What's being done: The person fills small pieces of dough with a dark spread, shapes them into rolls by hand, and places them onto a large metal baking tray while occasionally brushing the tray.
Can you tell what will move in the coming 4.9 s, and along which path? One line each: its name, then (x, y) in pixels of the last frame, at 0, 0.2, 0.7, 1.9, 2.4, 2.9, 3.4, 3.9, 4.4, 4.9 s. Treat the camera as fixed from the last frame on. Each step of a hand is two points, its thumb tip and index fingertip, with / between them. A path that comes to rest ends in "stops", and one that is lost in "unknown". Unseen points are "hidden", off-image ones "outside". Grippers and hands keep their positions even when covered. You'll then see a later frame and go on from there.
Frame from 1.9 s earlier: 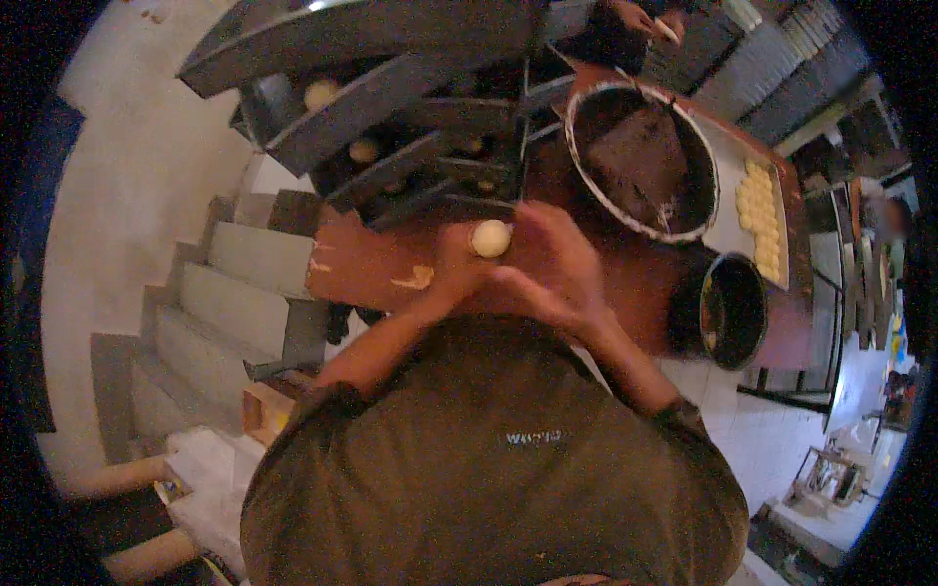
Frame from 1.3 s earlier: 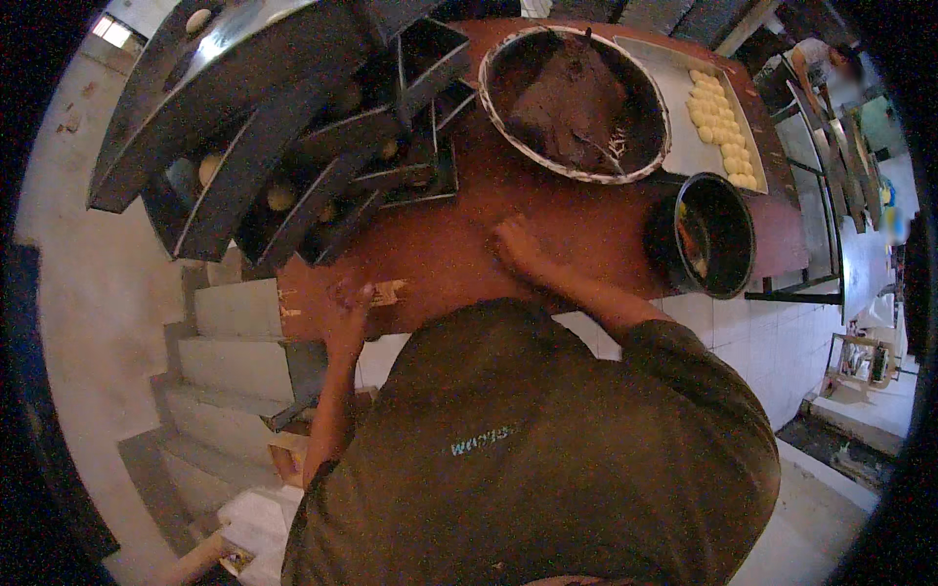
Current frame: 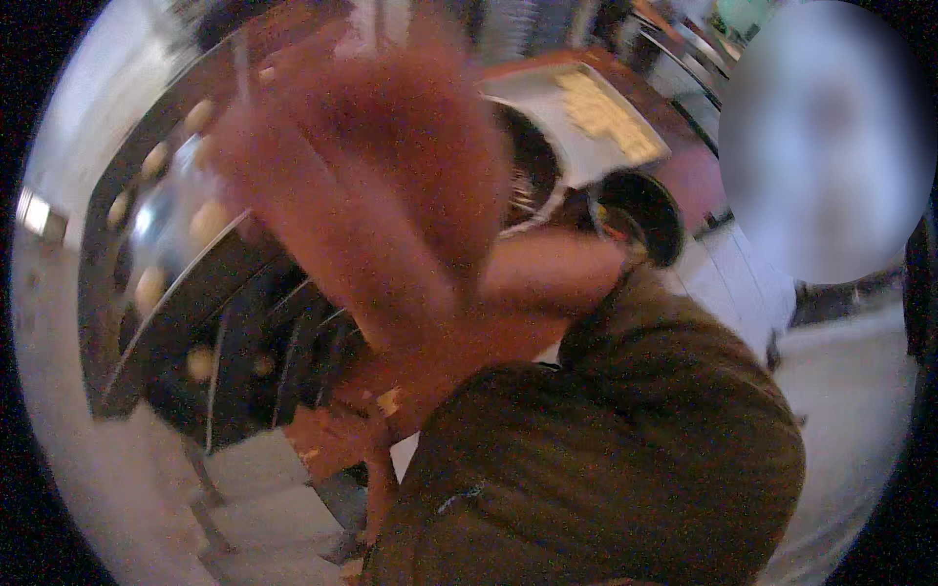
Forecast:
red-handled pastry brush: (619, 230) (619, 230) (592, 232) (312, 432) (494, 237) (631, 188) (608, 251) (608, 251) (608, 251) (597, 236)
clump of dough pieces: hidden hidden hidden hidden hidden (647, 146) (631, 143) (639, 136) (436, 345) (440, 333)
left hand: (369, 398)/(330, 403) (361, 400)/(320, 402) (348, 426)/(317, 418) (495, 545)/(500, 546) (348, 431)/(308, 426) (368, 434)/(322, 435) (392, 437)/(346, 433) (411, 485)/(375, 484) (395, 445)/(366, 443) (388, 449)/(370, 448)
right hand: (222, 345)/(184, 254) (502, 321)/(498, 303) (602, 248)/(600, 235) (320, 452)/(320, 451) (485, 258)/(493, 251) (630, 203)/(634, 204) (628, 145)/(627, 137) (635, 146)/(633, 130) (543, 309)/(526, 304) (601, 246)/(604, 234)

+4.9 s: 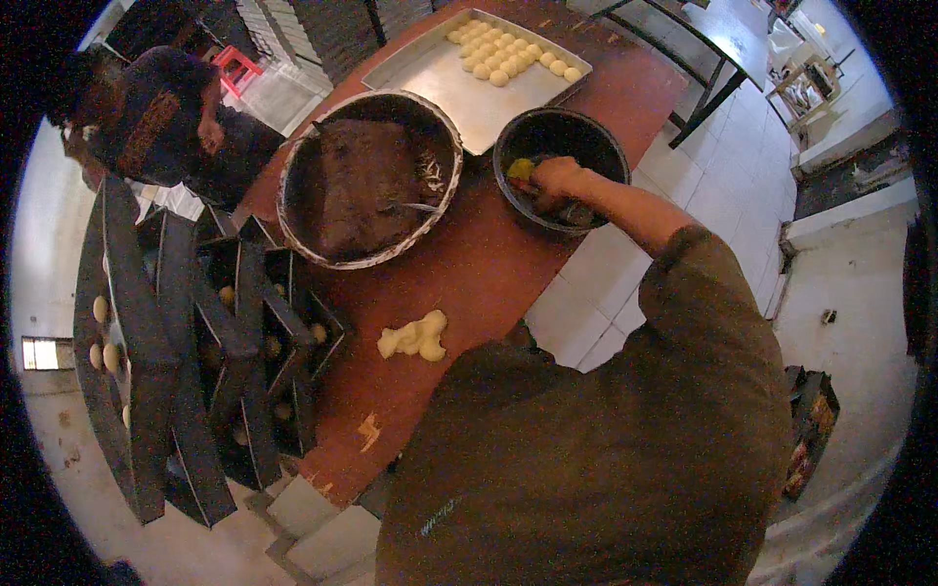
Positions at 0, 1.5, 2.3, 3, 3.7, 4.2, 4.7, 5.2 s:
red-handled pastry brush: (533, 190) (513, 150) stops
metal spoon: (410, 207) (410, 207) (388, 205) (385, 225) (377, 292) (353, 378) (375, 290) (402, 205)
clump of dough pieces: (413, 337) (395, 346) (393, 355) stops
small dough piece: hidden (354, 388) (370, 415) (374, 430) (381, 434) (330, 406) (317, 414) (356, 403)
left hand: (397, 464)/(383, 466) (344, 382)/(354, 377) (378, 421)/(356, 419) (377, 438)/(364, 433) (379, 430)/(365, 418) (301, 428)/(313, 401) (307, 435)/(308, 405) (361, 412)/(350, 391)
right hand: (542, 200)/(543, 184) (491, 253)/(495, 236) (392, 218)/(400, 205) (397, 232)/(390, 223) (391, 291)/(380, 294) (397, 359)/(366, 361) (342, 332)/(330, 328) (361, 399)/(353, 388)

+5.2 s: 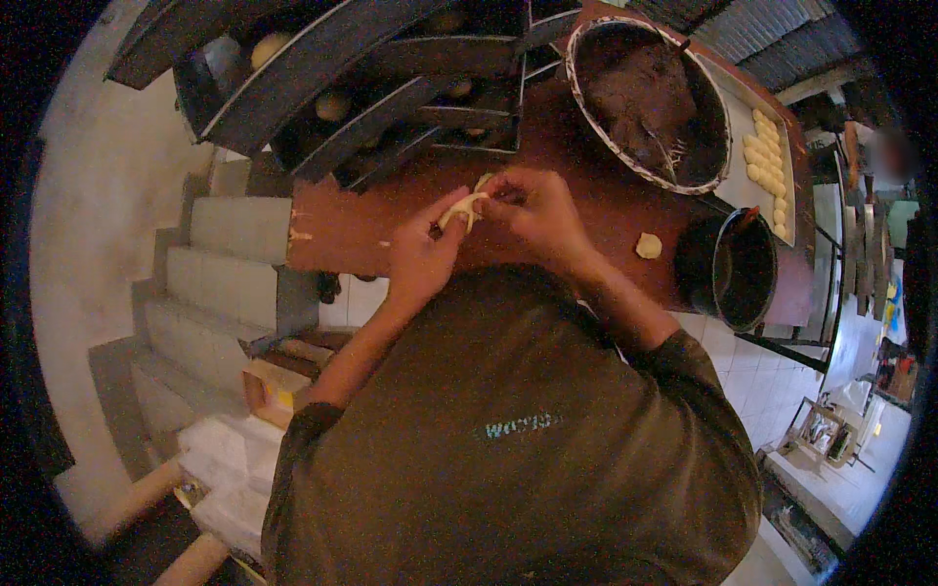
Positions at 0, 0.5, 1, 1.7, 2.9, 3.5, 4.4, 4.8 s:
clump of dough pieces: (485, 182) (485, 182) (485, 182) (485, 182) (485, 182) (485, 182) (485, 182) (514, 210)
small dough piece: (463, 209) (488, 188) (495, 205) (479, 193) (597, 242) (618, 265) hidden hidden
left hand: (456, 220)/(463, 195) (476, 190)/(491, 167) (494, 209)/(489, 169) (536, 198)/(532, 173) (405, 217)/(392, 188) (412, 237)/(388, 202) (407, 228)/(395, 213) (519, 241)/(523, 216)
right hand: (480, 213)/(480, 197) (524, 211)/(514, 184) (511, 220)/(506, 191) (513, 226)/(512, 207) (588, 238)/(596, 230) (604, 266)/(603, 252) (521, 74)/(530, 50) (542, 255)/(553, 247)

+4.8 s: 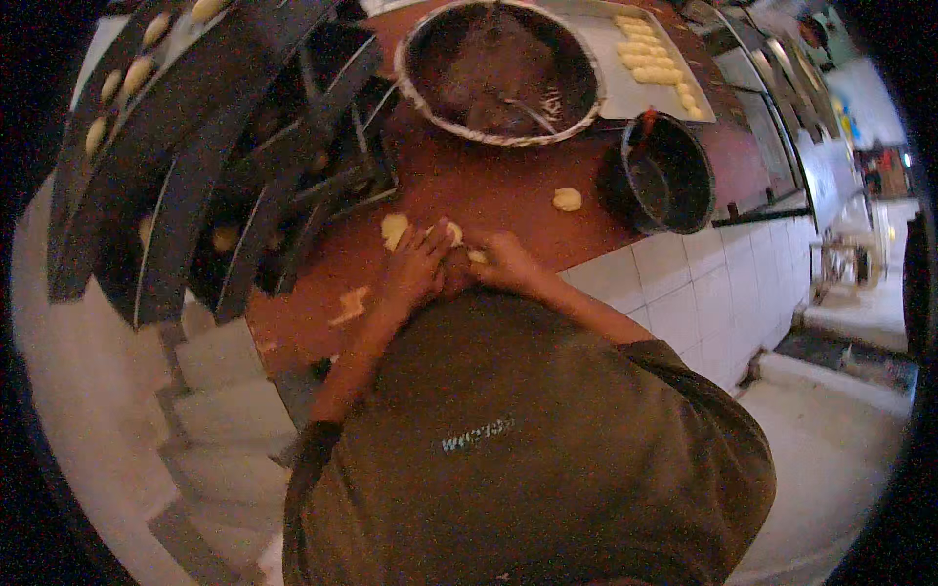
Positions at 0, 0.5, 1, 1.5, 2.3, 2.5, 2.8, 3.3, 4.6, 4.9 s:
red-handled pastry brush: (643, 133) (648, 125) (642, 147) hidden outside (69, 106) hidden (70, 127) hidden (652, 185)
small dough piece: (476, 256) (398, 285) (390, 300) (390, 300) (390, 300) (390, 300) (390, 300) (390, 300) (390, 300) (355, 289)
large metal baking tray: hidden hidden hidden (126, 55) (131, 86) (111, 110) (110, 98) (90, 134) (109, 93) (109, 93)
left hand: (448, 261)/(443, 236) (408, 273)/(399, 248) (274, 309)/(279, 305) unknown
right hand: (474, 263)/(482, 250) (644, 142)/(653, 142) (648, 149)/(650, 146) unknown

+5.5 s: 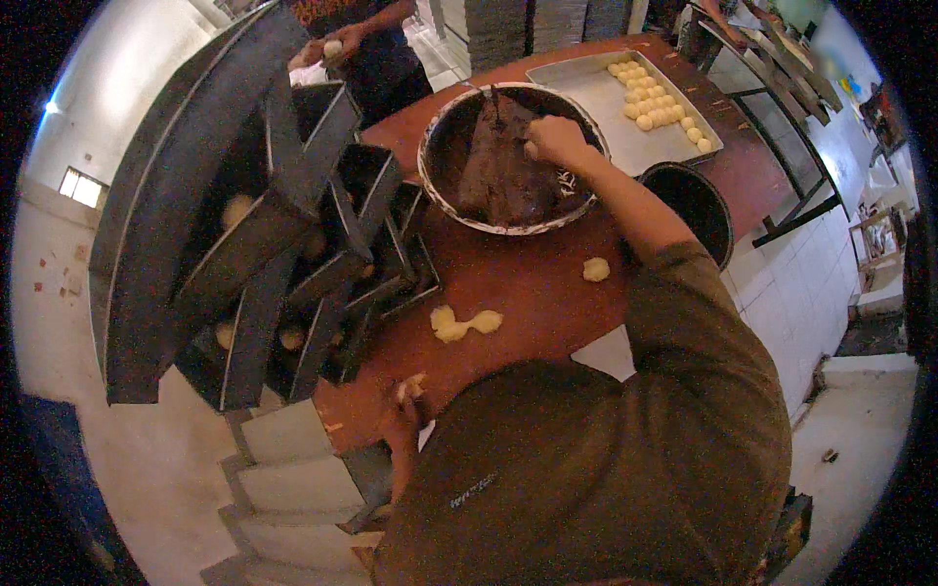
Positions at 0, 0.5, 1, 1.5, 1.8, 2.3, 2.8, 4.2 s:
metal spoon: (526, 144) (533, 225) (489, 258) (542, 210) (440, 302) (547, 202) stops
small dough piece: (405, 390) (387, 377) (415, 385) (406, 386) (420, 331) (364, 367) (393, 364) (430, 360)
left hand: (406, 388)/(394, 382) (397, 378)/(389, 373) (415, 392)/(416, 375) (401, 395)/(394, 382) (388, 341)/(408, 321) (329, 382)/(345, 354) (405, 360)/(408, 338) (460, 355)/(445, 336)
right hand: (535, 147)/(543, 142) (549, 214)/(534, 219) (512, 244)/(498, 236) (555, 207)/(548, 207) (482, 302)/(460, 288) (541, 206)/(550, 193) (417, 357)/(402, 336) (460, 373)/(441, 356)

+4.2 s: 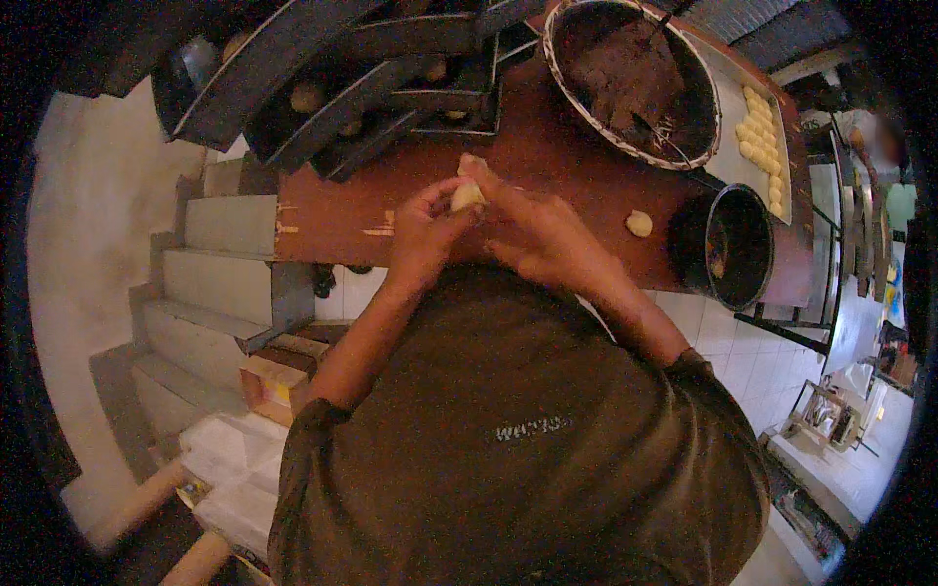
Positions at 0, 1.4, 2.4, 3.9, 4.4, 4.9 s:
metal spoon: (661, 136) (661, 136) (661, 136) (655, 122) (650, 120) (616, 86)
small dough piece: (639, 223) (639, 223) hidden (403, 218) (403, 219) (385, 223)
small dough piece: (466, 196) hidden (538, 234) hidden hidden hidden
left hand: (483, 213)/(473, 187) (482, 208)/(470, 157) (393, 219)/(357, 189) (394, 228)/(383, 196) (402, 225)/(386, 196) (378, 224)/(366, 204)
right hand: (483, 232)/(473, 201) (547, 198)/(559, 194) (551, 256)/(532, 221) (651, 132)/(653, 129) (646, 140)/(651, 134) (620, 103)/(614, 86)

